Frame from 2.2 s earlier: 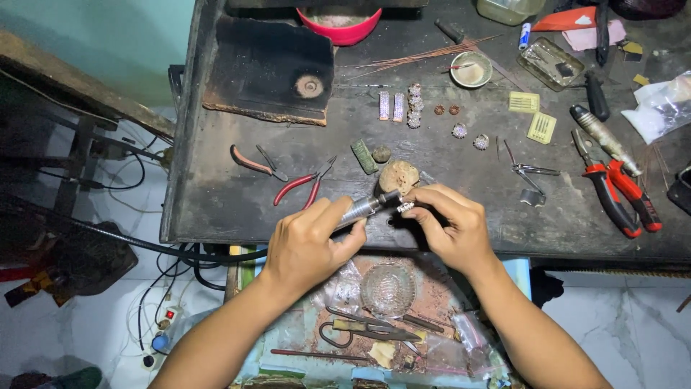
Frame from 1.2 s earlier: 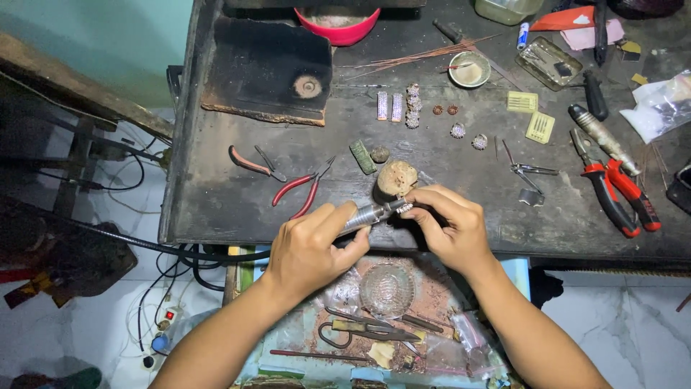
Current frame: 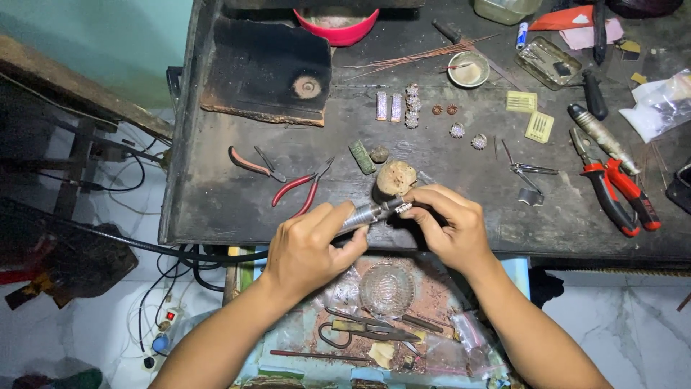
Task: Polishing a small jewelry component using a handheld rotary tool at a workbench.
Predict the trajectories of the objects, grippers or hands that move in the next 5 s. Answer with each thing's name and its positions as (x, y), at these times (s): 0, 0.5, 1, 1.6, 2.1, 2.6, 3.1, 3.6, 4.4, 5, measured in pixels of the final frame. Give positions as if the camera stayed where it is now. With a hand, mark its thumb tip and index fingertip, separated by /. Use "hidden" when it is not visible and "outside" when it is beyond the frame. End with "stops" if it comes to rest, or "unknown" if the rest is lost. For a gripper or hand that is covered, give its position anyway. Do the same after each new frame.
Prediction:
silver rotary tool handpiece: (362, 215) (363, 218) (363, 215) (345, 208) (355, 208) (358, 210) (362, 215) (356, 208) stops
left hand: (362, 226)/(353, 213) (365, 229)/(355, 214) (363, 227)/(354, 212) (353, 217)/(339, 202) (362, 219)/(347, 206) (365, 222)/(352, 208) (367, 225)/(354, 213) (363, 219)/(349, 206) stops

